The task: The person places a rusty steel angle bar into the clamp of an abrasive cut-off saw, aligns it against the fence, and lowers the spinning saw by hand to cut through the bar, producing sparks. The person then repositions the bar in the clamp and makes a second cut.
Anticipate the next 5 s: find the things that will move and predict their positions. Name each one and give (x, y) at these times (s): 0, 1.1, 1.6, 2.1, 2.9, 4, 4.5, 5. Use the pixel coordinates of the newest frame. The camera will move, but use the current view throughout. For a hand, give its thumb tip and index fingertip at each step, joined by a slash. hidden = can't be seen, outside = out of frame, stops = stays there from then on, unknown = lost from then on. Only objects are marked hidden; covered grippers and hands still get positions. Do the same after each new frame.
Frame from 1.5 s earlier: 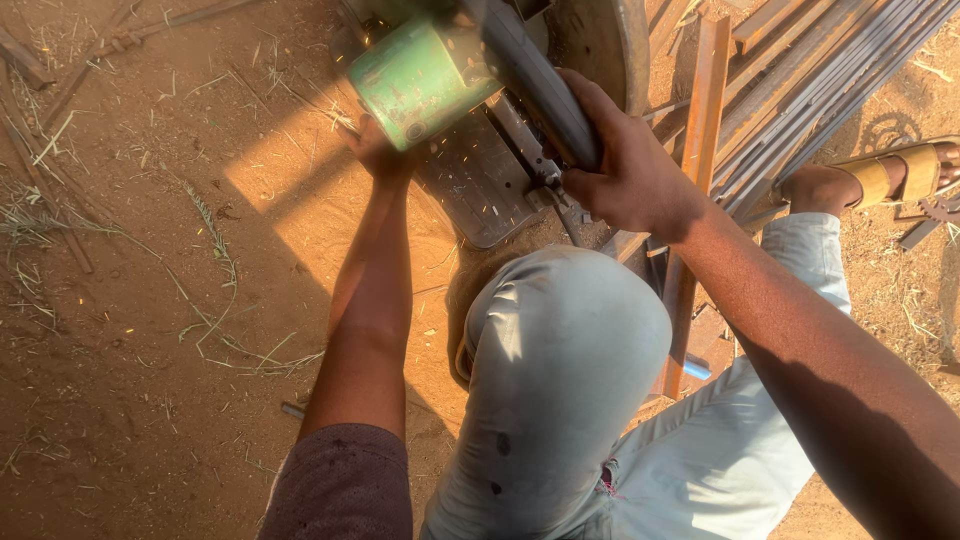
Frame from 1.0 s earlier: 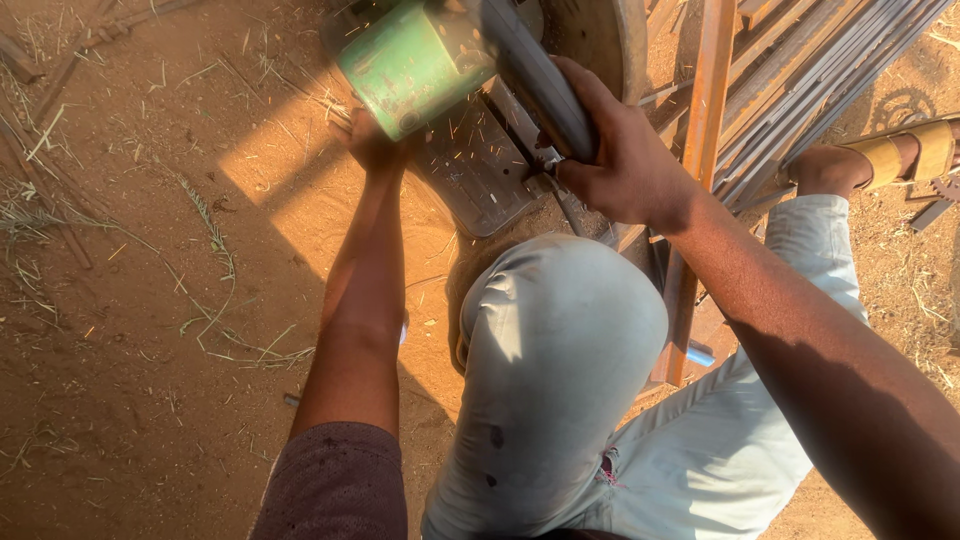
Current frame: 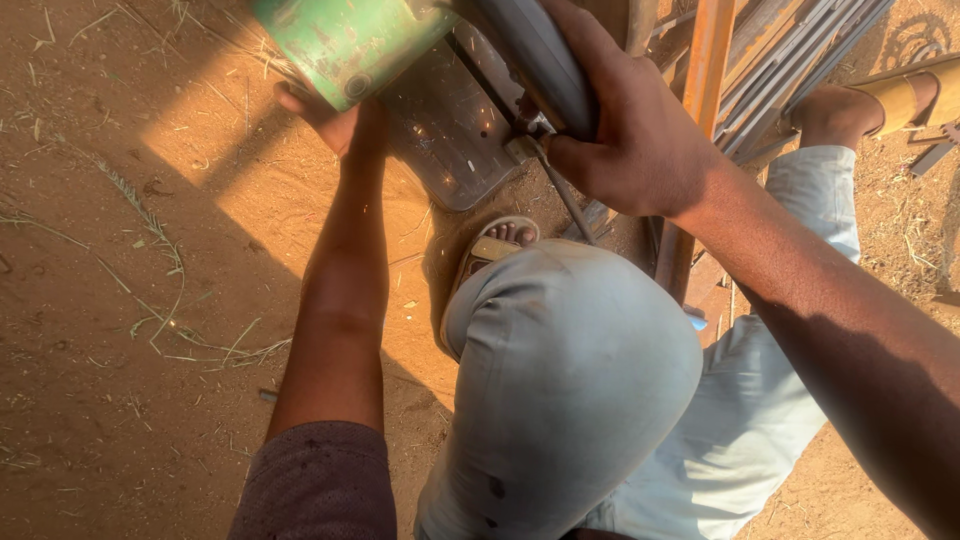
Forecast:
abrasive cut-off saw with green motor: (465, 18) outside outside outside outside hidden hidden outside
short rusty steel angle bar: hidden hidden hidden hidden (405, 44) (363, 99) (403, 81) (411, 65)
left hand: (357, 44)/(278, 55) (309, 31)/(276, 25) (258, 63)/(308, 16) (267, 65)/(304, 12) (310, 50)/(311, 59) (309, 67)/(318, 70) (433, 66)/(434, 62) (390, 99)/(395, 98)
right hand: (555, 140)/(541, 2) (568, 151)/(547, 8) (566, 154)/(543, 14) (568, 160)/(546, 25) outside unknown

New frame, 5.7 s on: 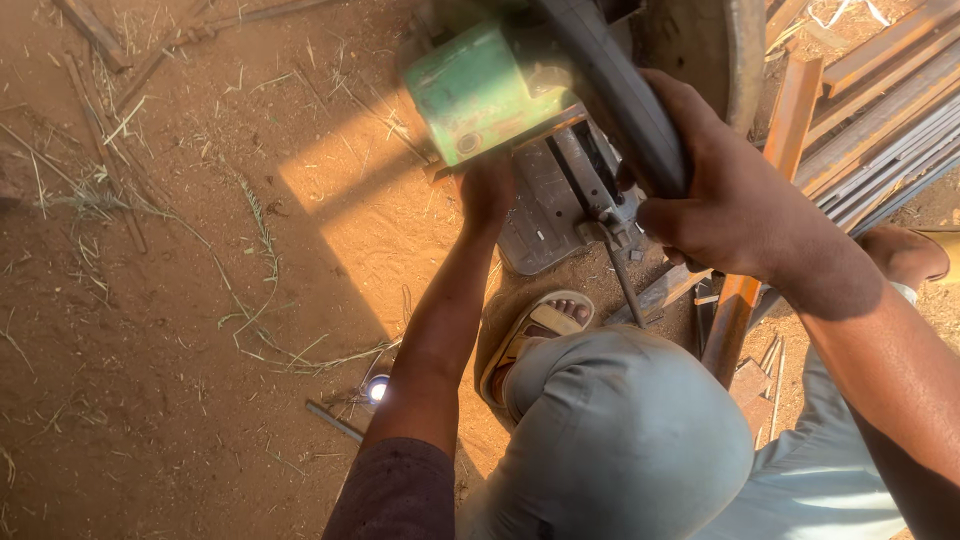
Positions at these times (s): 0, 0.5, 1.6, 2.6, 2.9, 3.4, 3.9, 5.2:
abrasive cut-off saw with green motor: (567, 57) (561, 66) (564, 81) (577, 108) (577, 113) (581, 114) (585, 120) (580, 125)
short rusty steel angle bar: (502, 148) (444, 169) (444, 172) hidden hidden hidden hidden hidden
left hand: (511, 151)/(512, 144) (508, 149)/(501, 153) (506, 139)/(494, 130) (510, 156)/(504, 150) stops
right hand: (650, 212)/(637, 74) (653, 232)/(631, 96) (654, 244)/(640, 121) (632, 253)/(641, 139) (636, 258)/(641, 145) (636, 261)/(640, 148) (637, 262)/(644, 149) (636, 268)/(642, 164)

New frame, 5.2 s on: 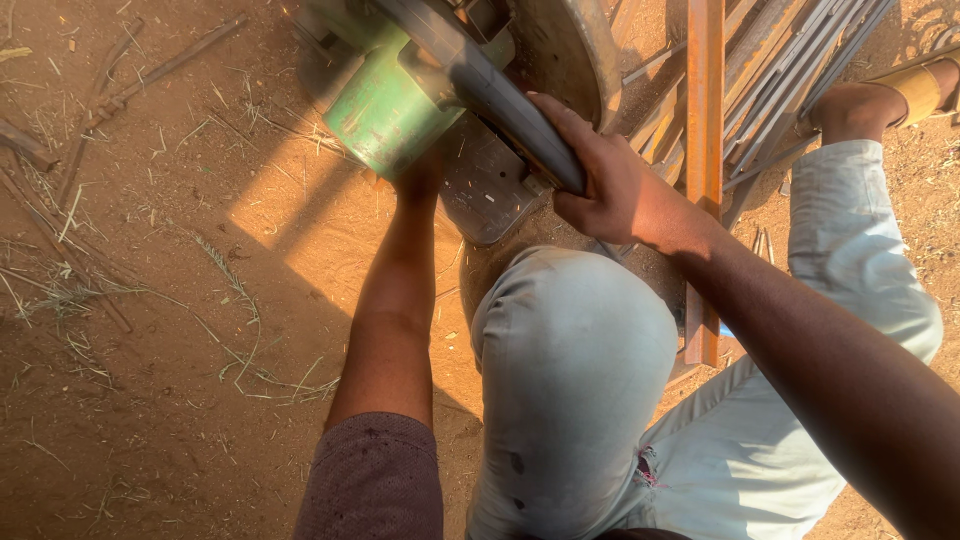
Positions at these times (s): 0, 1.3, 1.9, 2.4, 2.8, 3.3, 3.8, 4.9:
abrasive cut-off saw with green motor: (462, 69) (467, 77) outside outside outside outside outside (431, 21)
left hand: (435, 135)/(428, 121) (442, 142)/(436, 124) (423, 135)/(419, 114) (415, 121)/(415, 87) (423, 124)/(418, 88) (436, 127)/(411, 85) (428, 119)/(412, 84) (430, 129)/(428, 116)
right hand: (567, 195)/(536, 89) (561, 206)/(536, 102) (440, 23)/(440, 16) outside outside outside outside (555, 151)/(503, 28)

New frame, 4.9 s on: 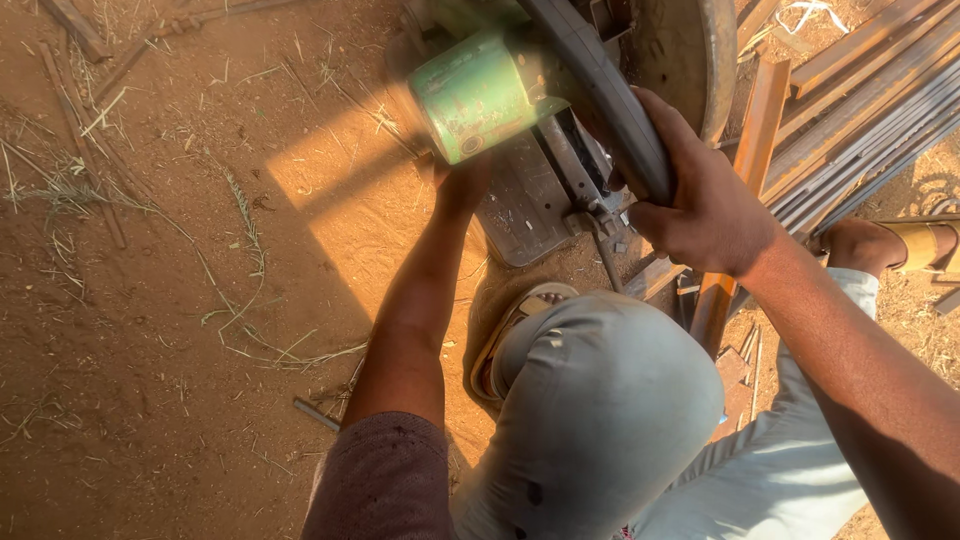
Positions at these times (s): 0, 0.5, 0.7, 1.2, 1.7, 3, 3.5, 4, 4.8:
abrasive cut-off saw with green motor: (567, 63) (566, 63) (565, 64) (562, 71) (558, 78) (564, 78) (566, 81) (568, 80) (563, 89)
right hand: (639, 210)/(627, 90) (636, 216)/(629, 99) (635, 218)/(631, 95) (632, 221)/(635, 102) (636, 232)/(639, 117) (631, 216)/(624, 96) (632, 221)/(630, 106) (635, 227)/(636, 111) (636, 241)/(642, 126)

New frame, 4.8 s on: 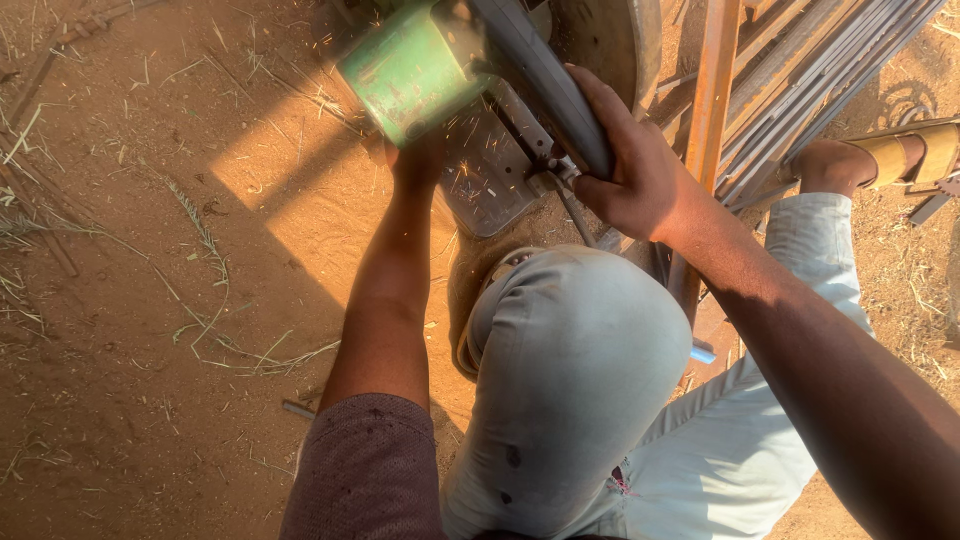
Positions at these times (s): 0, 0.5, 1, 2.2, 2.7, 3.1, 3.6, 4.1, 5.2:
abrasive cut-off saw with green motor: (501, 37) (501, 40) outside hidden outside outside outside (500, 29) (481, 59)
short rusty steel angle bar: hidden hidden (456, 85) (478, 138) (771, 182) outside (594, 158) (555, 163) (566, 165)
left hand: (442, 115)/(442, 116) (443, 117)/(443, 118) (426, 92)/(424, 74) (423, 171)/(447, 148) (841, 84)/outside unknown
right hand: (588, 185)/(576, 62) (589, 187)/(575, 69) (550, 44)/outside unknown

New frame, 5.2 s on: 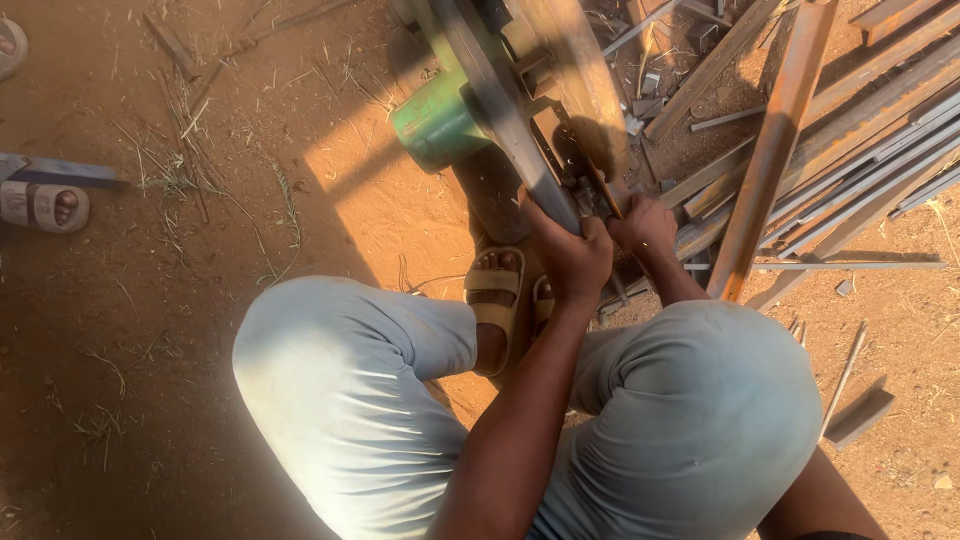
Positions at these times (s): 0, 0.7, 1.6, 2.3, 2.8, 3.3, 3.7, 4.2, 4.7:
abrasive cut-off saw with green motor: (502, 83) (501, 90) (506, 96) (506, 103) (505, 106) stops

